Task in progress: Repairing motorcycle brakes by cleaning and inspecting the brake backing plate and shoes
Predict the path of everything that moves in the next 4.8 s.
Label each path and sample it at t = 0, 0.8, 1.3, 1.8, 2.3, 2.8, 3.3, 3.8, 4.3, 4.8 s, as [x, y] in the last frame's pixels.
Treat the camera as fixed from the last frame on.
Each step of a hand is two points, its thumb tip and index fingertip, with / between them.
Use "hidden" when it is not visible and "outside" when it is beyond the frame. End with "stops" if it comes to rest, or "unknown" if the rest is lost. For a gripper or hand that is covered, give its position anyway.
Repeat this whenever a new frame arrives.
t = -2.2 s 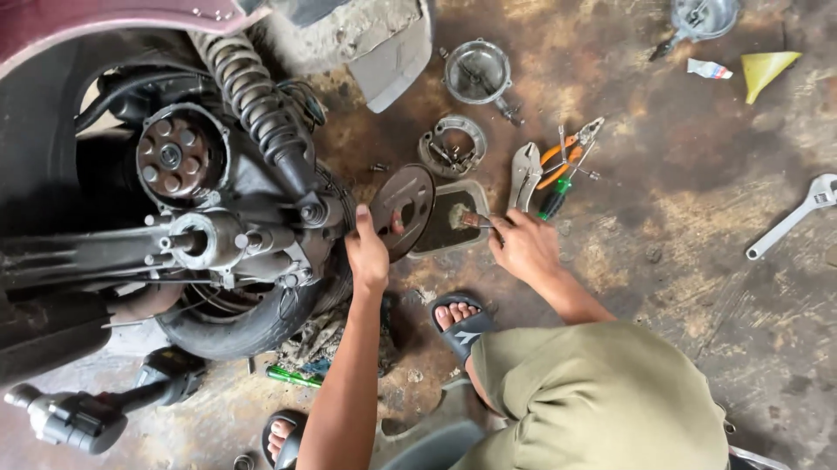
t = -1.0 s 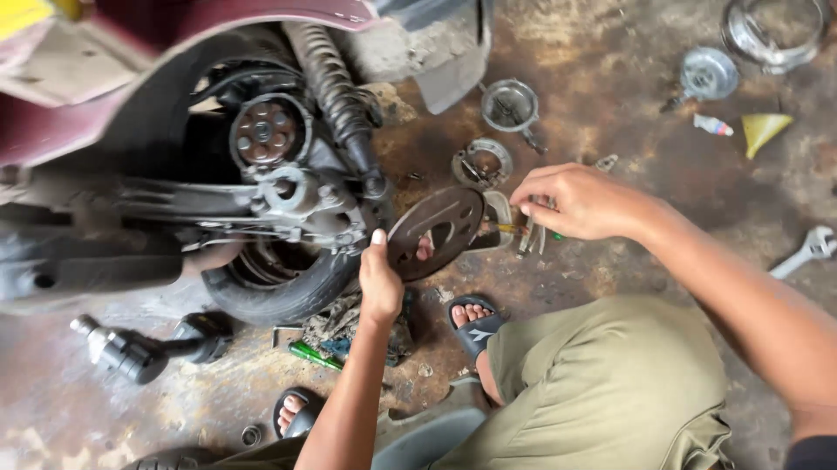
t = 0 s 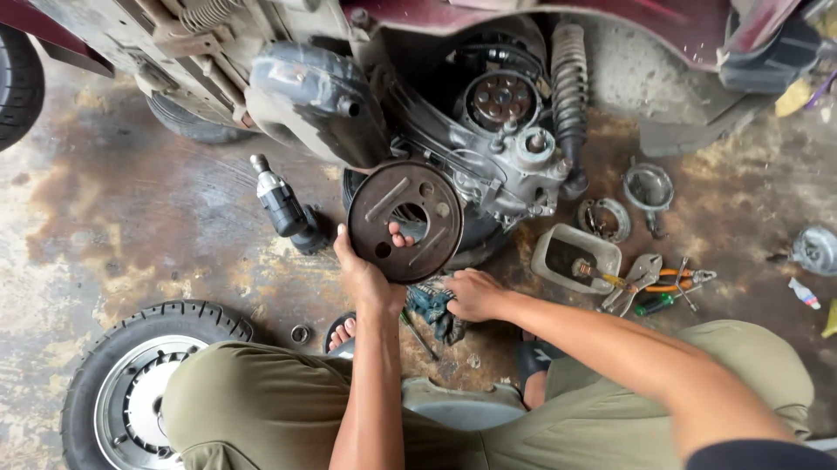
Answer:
round brown brake backing plate: [405, 222] [422, 223] [422, 224] [410, 220] [413, 222] [411, 221] [413, 219] [427, 229] [448, 239] [451, 240]
dirty blue patterned rag: [435, 308] [460, 244] [469, 243] [504, 249] [485, 237] [481, 233] [475, 257] [493, 249] [503, 215] [517, 215]
left hand: [337, 221]/[380, 219] [360, 235]/[411, 224] [353, 234]/[406, 222] [332, 229]/[381, 222] [335, 230]/[388, 224] [339, 234]/[388, 226] [332, 236]/[389, 224] [347, 232]/[402, 231] [365, 227]/[427, 234] [373, 227]/[431, 235]
right hand: [453, 303]/[452, 293] [431, 260]/[443, 257] [441, 253]/[456, 247] [539, 225]/[543, 209] [469, 263]/[471, 245] [458, 274]/[448, 267] [439, 306]/[428, 284] [476, 254]/[482, 232] [485, 234]/[483, 203] [488, 222]/[483, 187]

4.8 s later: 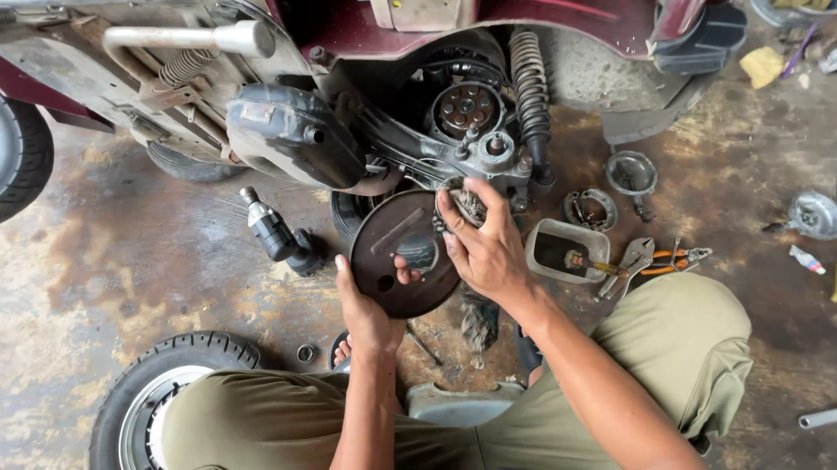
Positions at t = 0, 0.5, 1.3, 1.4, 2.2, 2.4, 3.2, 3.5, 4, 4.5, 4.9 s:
round brown brake backing plate: [409, 253] [423, 260] [380, 243] [377, 243] [380, 240] [380, 240] [376, 239] [360, 233] [371, 231] [377, 231] [378, 231]
dirty blue patterned rag: [467, 222] [466, 219] [468, 283] [469, 274] [455, 244] [454, 253] [456, 256] [428, 299] [456, 257] [454, 267] [449, 275]
left hand: [329, 251]/[389, 251] [344, 247]/[402, 254] [293, 260]/[353, 248] [294, 263]/[353, 251] [294, 258]/[353, 246] [292, 262]/[354, 244] [296, 264]/[349, 249] [292, 269]/[344, 247] [298, 269]/[354, 246] stops
right hand: [445, 231]/[434, 197] [453, 222]/[454, 210] [473, 240]/[473, 246] [496, 227]/[488, 236] [440, 267]/[436, 251] [439, 279]/[438, 271] [457, 276]/[431, 278] [441, 267]/[432, 266] [447, 267]/[451, 256] [448, 281]/[447, 269] [433, 294]/[427, 285]

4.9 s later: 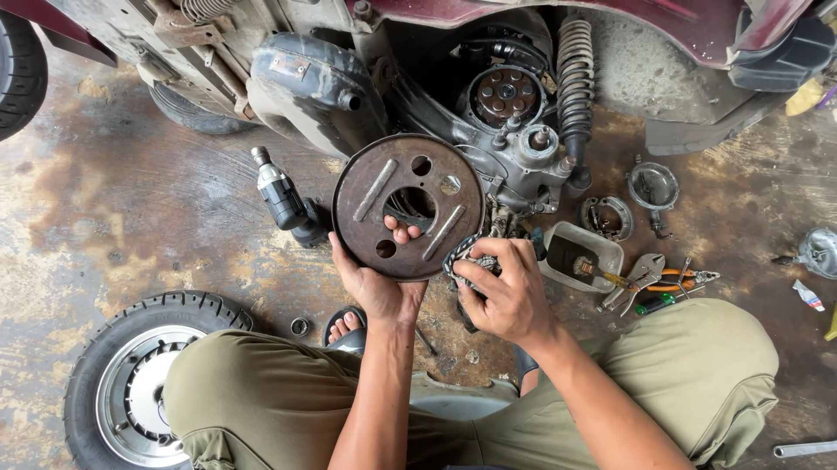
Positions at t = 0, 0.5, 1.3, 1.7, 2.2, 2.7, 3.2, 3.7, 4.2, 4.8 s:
round brown brake backing plate: [408, 206] [412, 208] [425, 209] [439, 211] [449, 213] [431, 210] [431, 206] [424, 212] [423, 211] [426, 218]
dirty blue patterned rag: [476, 261] [471, 260] [472, 272] [442, 296] [455, 291] [480, 285] [487, 267] [498, 268] [501, 261] [518, 232]
left hand: [323, 233]/[385, 216] [331, 232]/[389, 218] [339, 237]/[405, 216] [350, 239]/[421, 219] [361, 239]/[434, 215] [349, 235]/[411, 215] [330, 245]/[409, 209] [336, 246]/[397, 217] [338, 245]/[394, 215] [313, 214]/[393, 196]
right hand: [456, 278]/[452, 269] [464, 274]/[457, 262] [453, 286]/[446, 278] [432, 289]/[428, 284] [449, 265]/[447, 266] [491, 255]/[494, 250] [471, 274]/[457, 270] [483, 282]/[459, 276] [479, 280]/[462, 276] [521, 262]/[476, 264]

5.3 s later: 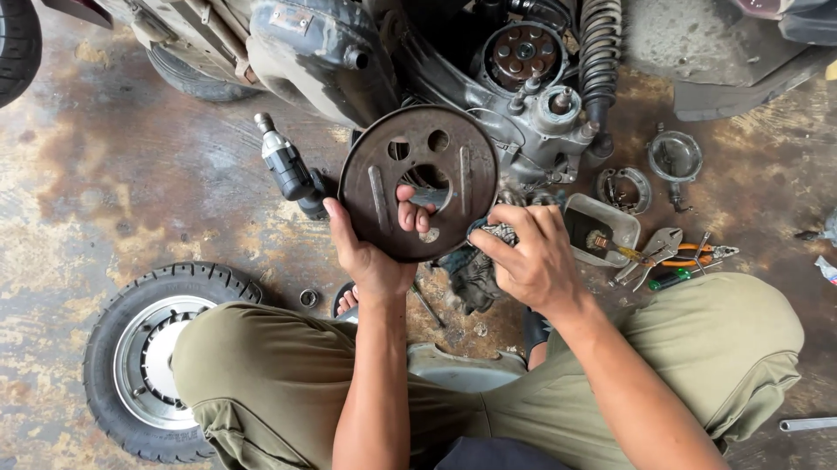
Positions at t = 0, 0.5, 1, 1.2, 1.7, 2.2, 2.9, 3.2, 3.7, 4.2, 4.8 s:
round brown brake backing plate: [418, 184] [405, 184] [492, 143] [508, 138] [480, 140] [422, 139] [325, 168] [380, 162] [413, 167] [416, 237] [388, 215]
dirty blue patterned rag: [481, 261] [473, 287] [458, 271] stops
gray plastic stool: [464, 368] [464, 368] [464, 368] [464, 368] [464, 368] [464, 368] [464, 368] [464, 368] [441, 365] [434, 413] [444, 397]
left hand: [316, 203]/[404, 184] [306, 200]/[390, 178] [380, 136]/[479, 130] [414, 135]/[481, 97] [398, 157]/[448, 98] [324, 165]/[381, 112] [241, 213]/[281, 158] [298, 196]/[344, 155] [346, 183]/[399, 166] [352, 229]/[409, 236] [310, 222]/[379, 205]
right hand: [505, 232]/[469, 231] [479, 255]/[472, 241] [545, 211]/[546, 210] [552, 217]/[551, 208] [538, 209]/[545, 207] [482, 237]/[471, 236] [435, 302]/[434, 302] [428, 282]/[429, 288] [424, 378]/[433, 381] [419, 416]/[432, 413] [449, 234]/[443, 238]

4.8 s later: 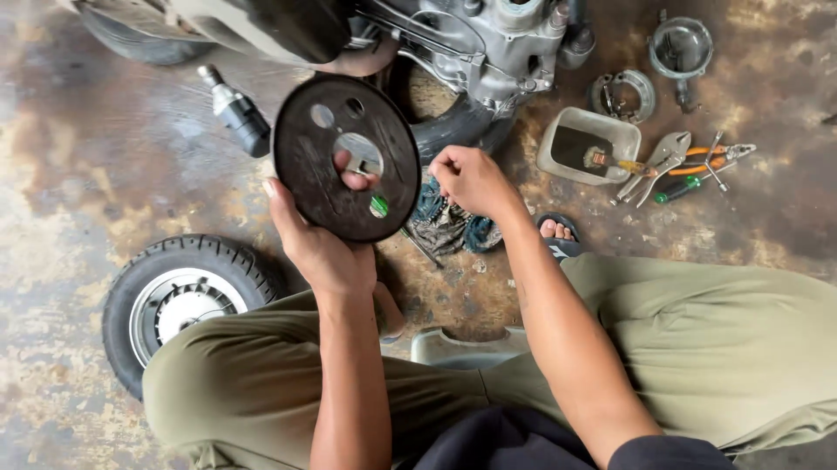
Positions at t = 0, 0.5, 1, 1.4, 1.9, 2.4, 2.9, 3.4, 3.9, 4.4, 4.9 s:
round brown brake backing plate: [347, 158] [251, 157] [236, 180] [181, 140] [217, 128] [258, 168] [255, 174] [269, 173] [293, 182] [291, 183] [298, 183]
long green flathead screwdriver: [402, 228] [406, 217] [384, 188] [383, 107] [452, 72] [443, 139] [437, 150] [438, 199] [441, 197] [445, 219] [443, 213]
left hand: [253, 178]/[336, 148] [150, 189]/[234, 145] [151, 219]/[221, 169] [33, 184]/[165, 123] [116, 188]/[187, 132] [177, 224]/[237, 174] [172, 229]/[241, 175] [183, 221]/[260, 171] [220, 227]/[285, 183] [218, 237]/[288, 185] [238, 237]/[298, 187]
right hand: [438, 173]/[434, 179] [398, 215]/[408, 213] [386, 199]/[389, 168] [374, 140]/[381, 148] [379, 79]/[364, 100] [362, 151]/[361, 146] [360, 159]/[366, 157] [370, 176]/[377, 187] [371, 181]/[364, 186] [380, 186]/[372, 192] [373, 185]/[372, 192]

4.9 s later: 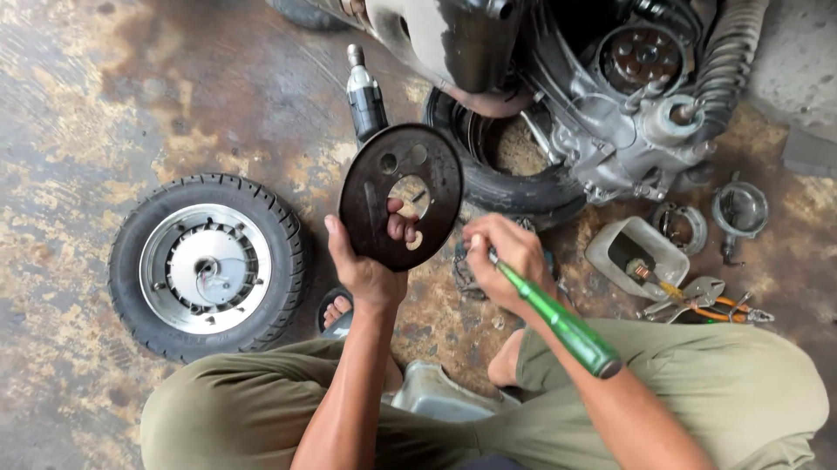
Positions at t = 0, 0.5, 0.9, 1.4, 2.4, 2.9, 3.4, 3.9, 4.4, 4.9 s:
long green flathead screwdriver: [531, 294] [526, 301] [532, 295] [538, 292] [547, 289] [503, 330] [515, 321] [557, 251] [549, 268] [547, 273]
left hand: [321, 223]/[397, 199] [319, 219]/[397, 194] [317, 225]/[393, 192] [319, 223]/[392, 191] [315, 224]/[390, 190] [306, 229]/[377, 192] [316, 232]/[388, 196] [319, 211]/[397, 190] stops
right hand: [475, 235]/[467, 239] [473, 244]/[457, 252] [471, 242]/[455, 251] [473, 237]/[459, 246] [481, 233]/[465, 242] [459, 261]/[452, 260] [461, 258]/[463, 267] [476, 246]/[464, 259] [459, 265]/[454, 270] [454, 270]/[450, 275]

